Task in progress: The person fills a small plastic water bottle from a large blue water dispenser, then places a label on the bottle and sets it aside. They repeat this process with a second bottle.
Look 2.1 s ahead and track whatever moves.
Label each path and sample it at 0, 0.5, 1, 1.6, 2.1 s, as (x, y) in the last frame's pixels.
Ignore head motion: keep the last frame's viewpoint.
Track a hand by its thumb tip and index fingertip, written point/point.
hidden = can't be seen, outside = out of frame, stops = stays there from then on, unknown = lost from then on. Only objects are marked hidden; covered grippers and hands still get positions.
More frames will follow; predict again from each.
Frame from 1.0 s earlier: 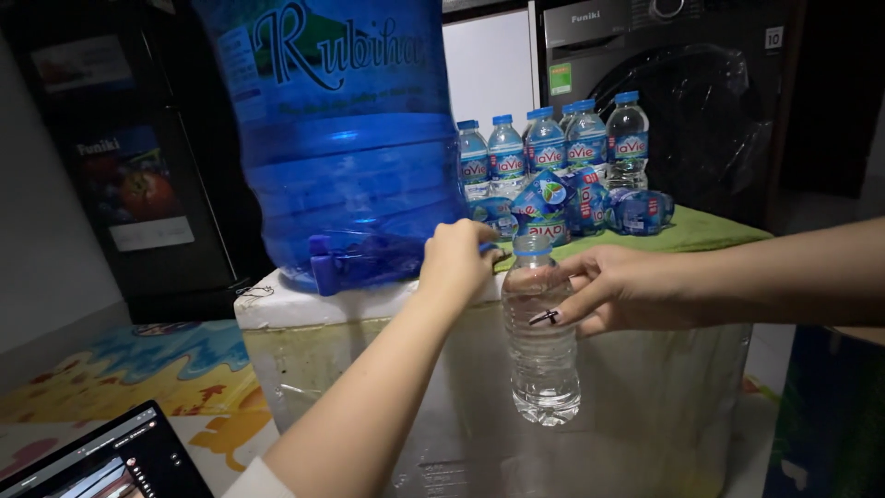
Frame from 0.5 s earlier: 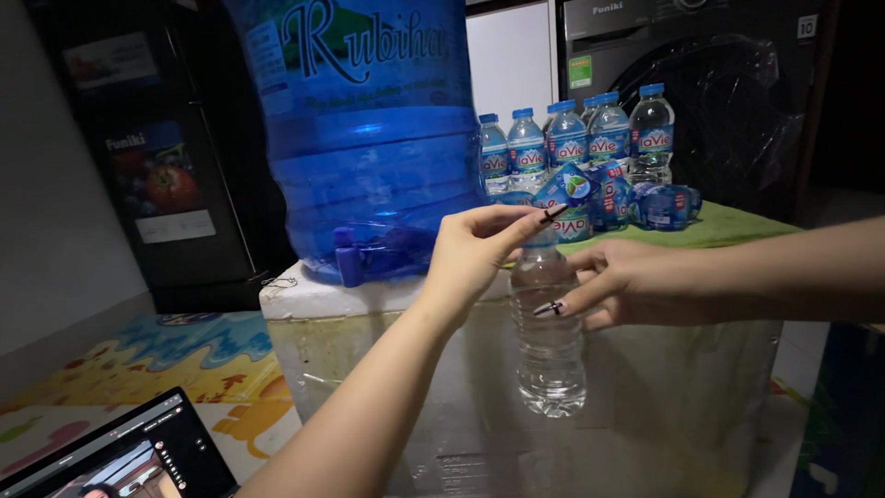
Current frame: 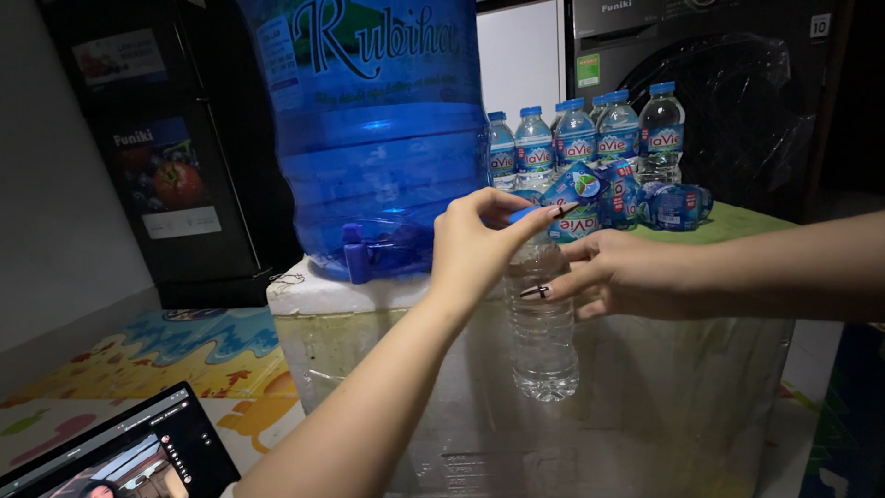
clear plastic water bottle: (541, 315) (550, 302) (555, 297) (601, 285) (658, 286)
small blue bottle cap: (523, 214) (545, 207) (552, 200) (609, 193) (657, 188)
left hand: (557, 214)/(528, 206) (548, 202)/(560, 194) (559, 193)/(544, 211) (613, 175)/(591, 195) (662, 170)/(672, 184)
right hand: (530, 302)/(523, 278) (535, 296)/(538, 268) (544, 279)/(538, 259) (597, 258)/(583, 246) (664, 254)/(638, 243)

